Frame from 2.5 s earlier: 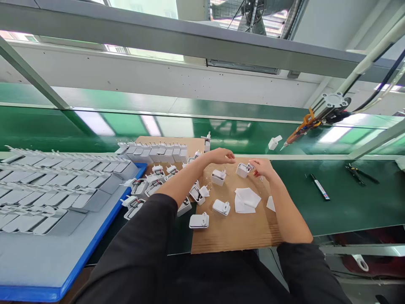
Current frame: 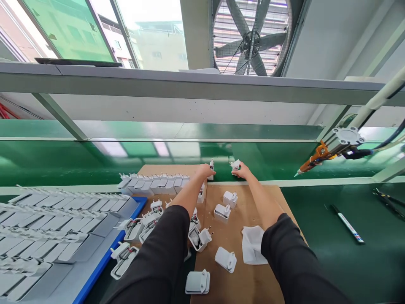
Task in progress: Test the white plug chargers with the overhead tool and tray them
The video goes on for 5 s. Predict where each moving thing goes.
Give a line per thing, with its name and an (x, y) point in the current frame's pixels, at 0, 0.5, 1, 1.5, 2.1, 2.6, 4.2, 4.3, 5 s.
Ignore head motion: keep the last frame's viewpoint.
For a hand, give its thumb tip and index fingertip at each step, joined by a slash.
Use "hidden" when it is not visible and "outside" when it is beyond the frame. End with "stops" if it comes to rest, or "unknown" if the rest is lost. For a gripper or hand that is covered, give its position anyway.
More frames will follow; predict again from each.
white plug charger: (222, 213) (222, 213) (222, 213) (222, 213) (222, 213) (225, 212) (217, 242) (182, 247) outside
white plug charger: (230, 199) (230, 199) (230, 199) (230, 199) (230, 199) (227, 205) (207, 232) (169, 236) outside
pair of white plug chargers: (212, 271) (212, 271) (212, 271) (212, 271) (212, 271) (212, 271) (208, 293) (170, 301) outside
white plug charger: (211, 170) (242, 174) (264, 194) (267, 201) (267, 205) stops
white plug charger: (236, 167) (250, 176) (262, 188) (276, 203) stops
left hand: (217, 174)/(210, 172) (244, 181)/(238, 181) (263, 201)/(256, 198) (271, 212)/(261, 210) (212, 206)/(214, 205) (164, 283)/(171, 270) outside/(195, 251) outside/(147, 269) outside
right hand: (231, 167)/(232, 166) (244, 182)/(247, 176) unknown

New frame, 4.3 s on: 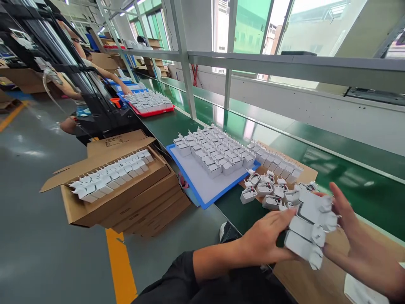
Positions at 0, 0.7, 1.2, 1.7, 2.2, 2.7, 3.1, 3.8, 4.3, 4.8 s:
white plug charger: (315, 217) (190, 162) (191, 160) (194, 160) hidden hidden hidden hidden hidden hidden
white plug charger: (315, 202) (185, 155) (185, 155) (188, 155) hidden hidden hidden hidden hidden hidden
pair of white plug chargers: (305, 240) (190, 169) (193, 166) (196, 165) (191, 160) stops
white plug charger: (304, 223) (304, 223) (304, 223) (304, 223) (304, 223) (304, 223) (303, 228) (320, 258) stops
left hand: (306, 267)/(300, 209) (194, 173)/(183, 160) (195, 170)/(186, 158) (199, 172)/(185, 158) (199, 167)/(180, 156) (222, 213)/(225, 202) (279, 244)/(289, 240) (316, 265)/(317, 253) (318, 266)/(320, 255) (318, 267)/(322, 255)
right hand: (313, 241)/(332, 192) (183, 155)/(180, 145) (177, 154)/(180, 153) (179, 151)/(180, 146) (245, 152)/(240, 147) (324, 231)/(326, 218) (301, 236)/(308, 220) (336, 277)/(325, 268) (340, 278)/(325, 273) (341, 277)/(326, 274)

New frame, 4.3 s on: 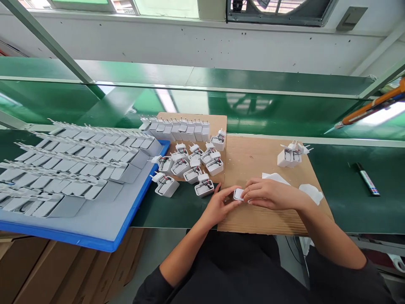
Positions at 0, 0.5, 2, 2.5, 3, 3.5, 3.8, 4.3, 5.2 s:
white plug charger: (204, 187) (204, 187) (213, 188) stops
white plug charger: (215, 165) (215, 165) (215, 165) (215, 165) (215, 165) (215, 165) (217, 167) (217, 168) (220, 172)
left hand: (242, 201)/(243, 189) (242, 201)/(244, 188) (213, 195)/(208, 186) (211, 196)/(208, 187) (211, 195)/(207, 185) (204, 187)/(203, 183) (212, 173)/(209, 164) (213, 174)/(211, 166) (217, 176)/(215, 168)
right hand: (251, 203)/(244, 205) (250, 202)/(244, 206) (212, 186)/(213, 185) (213, 194)/(212, 194) (213, 194)/(215, 193) (208, 156)/(215, 147) (215, 159)/(216, 151) (222, 169)/(218, 162) (224, 173)/(218, 167)

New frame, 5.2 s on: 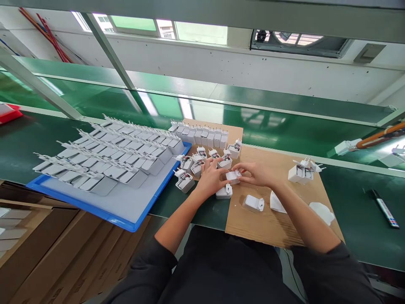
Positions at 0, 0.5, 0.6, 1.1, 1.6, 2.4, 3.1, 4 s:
white plug charger: (224, 192) (224, 190) (225, 192) (251, 215) stops
white plug charger: (233, 177) (235, 178) (235, 178) (255, 189) stops
left hand: (230, 181)/(229, 174) (223, 197)/(225, 187) (224, 196)/(225, 188) (248, 220)/(252, 210) (228, 180)/(225, 176) (226, 170)/(225, 164) (227, 172)/(227, 166) (228, 166)/(226, 161)
right hand: (237, 179)/(232, 172) (240, 181)/(236, 175) (239, 181)/(235, 175) (260, 195)/(253, 185) (242, 163)/(239, 156) (238, 167)/(234, 169) (235, 168)/(230, 172) (235, 139)/(237, 136)

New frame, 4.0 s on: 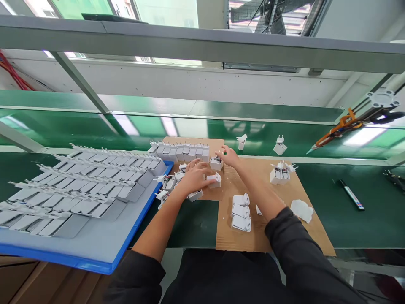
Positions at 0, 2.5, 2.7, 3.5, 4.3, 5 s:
white plug charger: (214, 181) (213, 182) (213, 182) hidden (217, 176) (86, 229)
white plug charger: (242, 142) (228, 143) (230, 143) (259, 172) (256, 175) (256, 175)
white plug charger: (280, 147) (248, 159) (256, 166) (268, 177) stops
left hand: (213, 179)/(211, 174) (233, 143)/(226, 136) (231, 144)/(227, 139) (259, 173)/(254, 153) (214, 181)/(224, 152) (106, 230)/(70, 191)
right hand: (216, 152)/(219, 148) (247, 163)/(250, 160) (253, 171)/(258, 170) (268, 196)/(269, 188) (239, 221)/(247, 191) (239, 221)/(248, 190)

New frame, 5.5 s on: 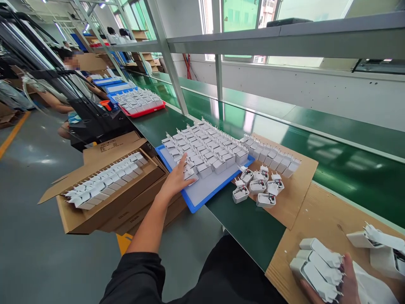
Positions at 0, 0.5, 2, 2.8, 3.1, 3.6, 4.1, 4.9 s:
white plug charger: hidden hidden (203, 180) (212, 180) (208, 182) (212, 182) (215, 173) (205, 175)
white plug charger: hidden hidden (197, 186) (199, 182) (195, 176) (196, 174) stops
white plug charger: hidden hidden (201, 173) (220, 176) (226, 162) (229, 164) stops
left hand: (196, 178)/(185, 154) (194, 178)/(185, 157) (205, 196)/(199, 186) (206, 188)/(201, 180) (206, 188)/(205, 181) (211, 187)/(209, 179) (220, 179)/(222, 170) (262, 212)/(263, 196)

